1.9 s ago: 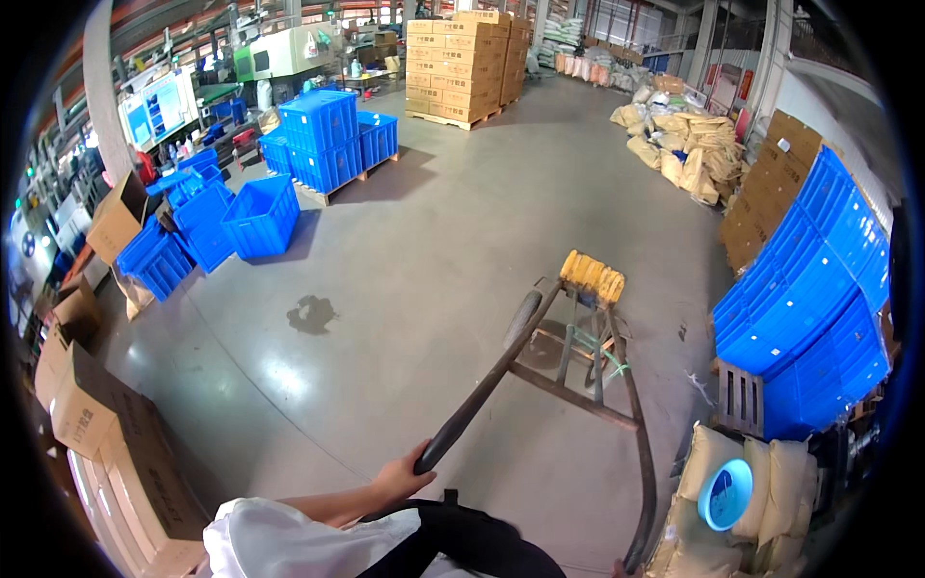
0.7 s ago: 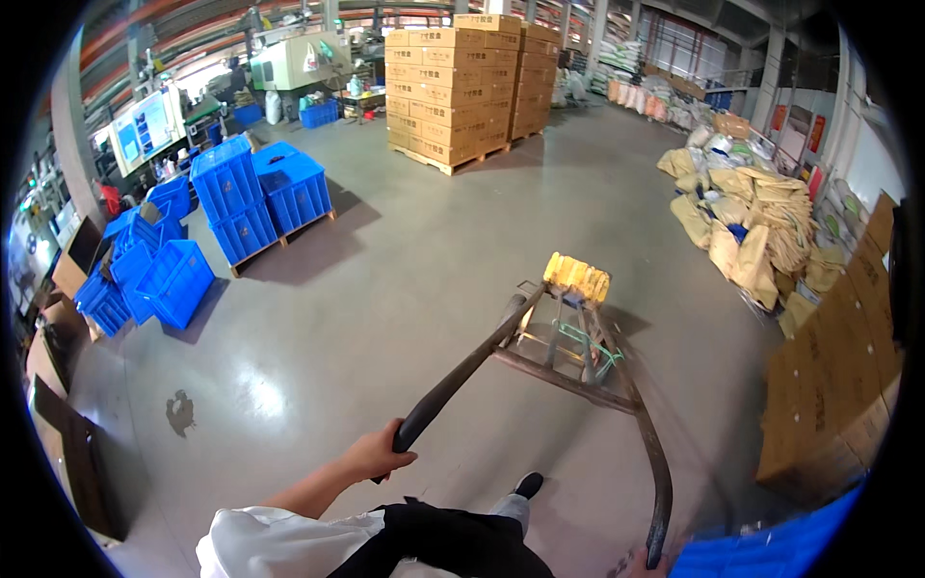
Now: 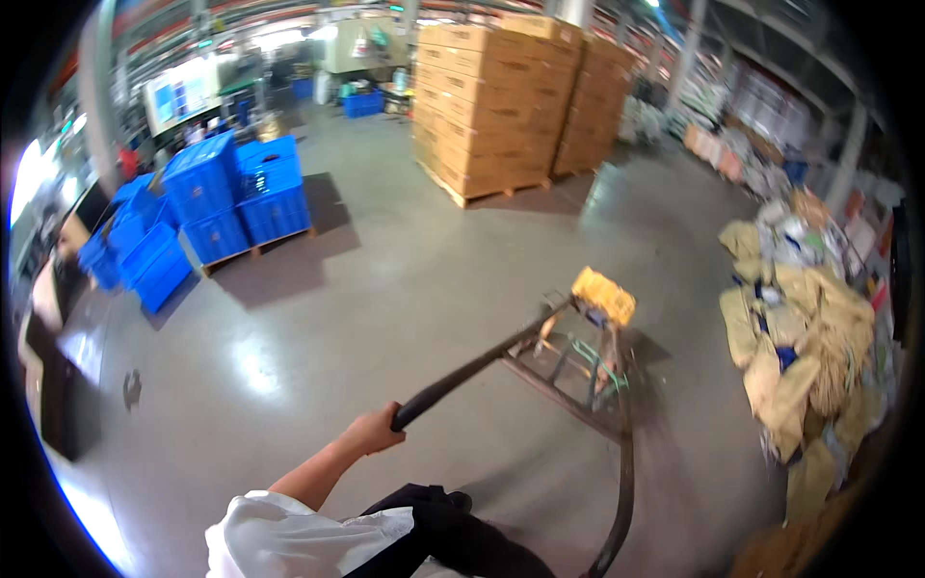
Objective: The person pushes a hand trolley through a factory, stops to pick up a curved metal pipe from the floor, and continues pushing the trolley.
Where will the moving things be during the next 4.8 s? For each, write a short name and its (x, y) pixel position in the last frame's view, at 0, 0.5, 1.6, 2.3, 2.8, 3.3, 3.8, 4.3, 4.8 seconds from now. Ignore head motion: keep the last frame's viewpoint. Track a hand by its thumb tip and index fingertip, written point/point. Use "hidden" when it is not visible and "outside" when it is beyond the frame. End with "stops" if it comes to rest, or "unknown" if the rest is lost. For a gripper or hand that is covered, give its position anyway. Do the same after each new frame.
metal hand trolley with yellow toe plate: (574, 368) (633, 243) (662, 165) (673, 154) (679, 148) (685, 146) (687, 138) stops
left hand: (403, 436)/(399, 413) (523, 270)/(511, 261) (621, 166)/(616, 159) (649, 154)/(644, 150) (666, 148)/(661, 146) (672, 145)/(668, 144) (673, 136)/(670, 135) (673, 133)/(670, 132) (673, 129)/(671, 128)
right hand: (589, 577)/outside (668, 359)/(655, 364) (686, 209)/(683, 211) (695, 188)/(695, 191) (708, 176)/(708, 178) (709, 168)/(708, 170) (702, 155)/(703, 157) (698, 149)/(699, 151) (695, 144)/(696, 147)

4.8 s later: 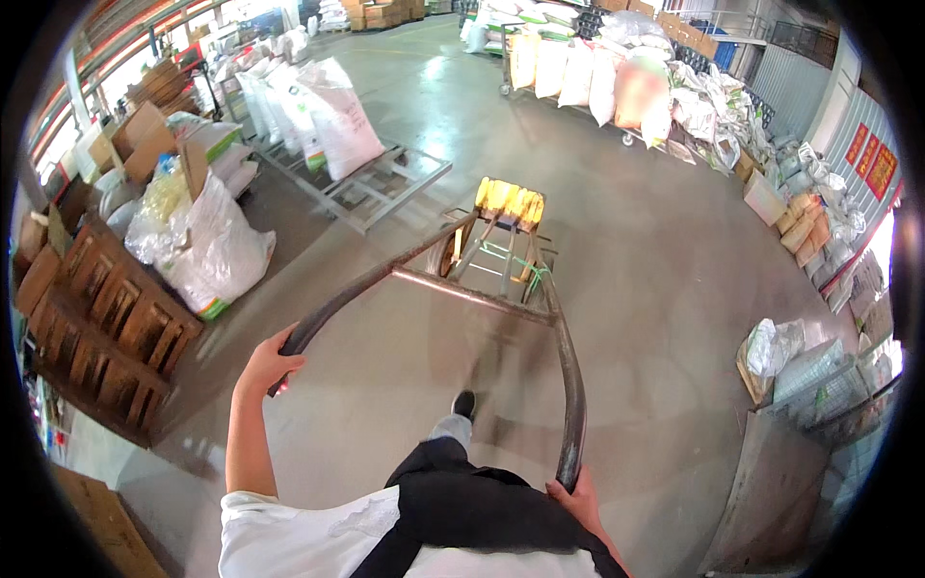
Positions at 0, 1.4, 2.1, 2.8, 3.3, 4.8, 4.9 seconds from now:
metal hand trolley with yellow toe plate: (484, 272) (524, 63) (489, 40) (450, 13) (411, 19) (324, 14) (323, 14)
left hand: (301, 366)/(299, 332) (531, 70)/(527, 74) (514, 33)/(511, 36) (453, 14)/(454, 16) (423, 14)/(422, 16) (320, 23)/(316, 24) (321, 22)/(317, 23)
right hand: (548, 483)/(565, 473) (615, 88)/(616, 90) (566, 42)/(567, 41) (493, 14)/(492, 12) (457, 11)/(457, 11) (329, 17)/(329, 15) (327, 17)/(326, 15)

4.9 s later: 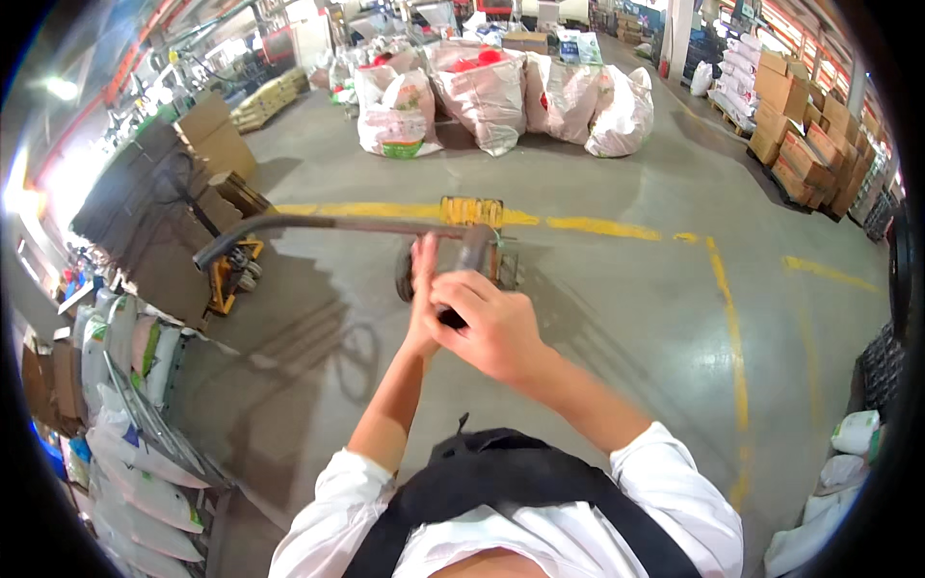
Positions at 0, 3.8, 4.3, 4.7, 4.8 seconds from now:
left hand: (411, 294)/(387, 277) (649, 53)/(648, 52) (632, 65)/(631, 67) (623, 39)/(621, 39) (624, 37)/(623, 37)

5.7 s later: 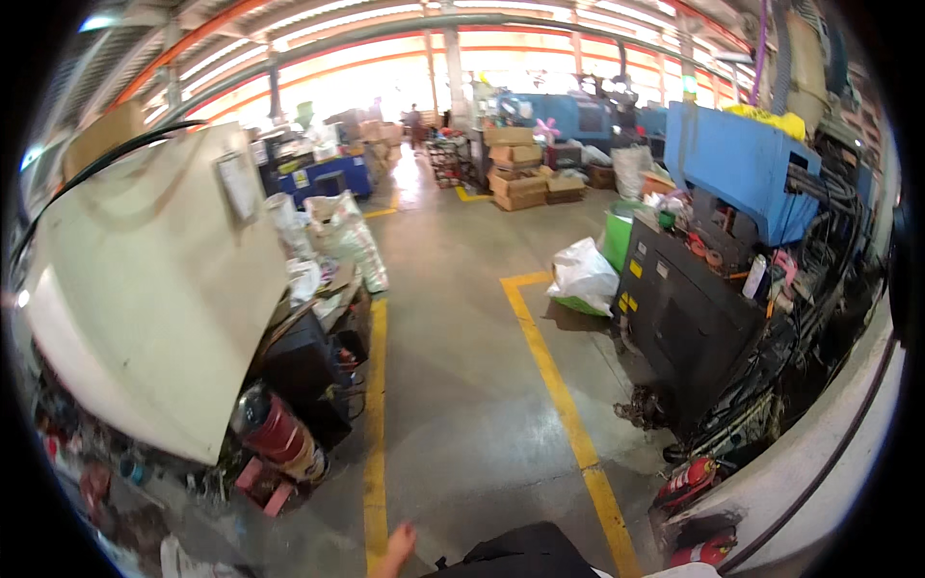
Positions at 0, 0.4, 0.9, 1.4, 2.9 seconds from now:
left hand: (417, 525)/(415, 519) (430, 393)/(428, 391) (429, 313)/(427, 314) (430, 240)/(430, 241) (417, 191)/(417, 194)
right hand: (634, 569)/(638, 563) (586, 412)/(590, 411) (519, 301)/(522, 302) (518, 262)/(519, 268) (460, 175)/(461, 177)

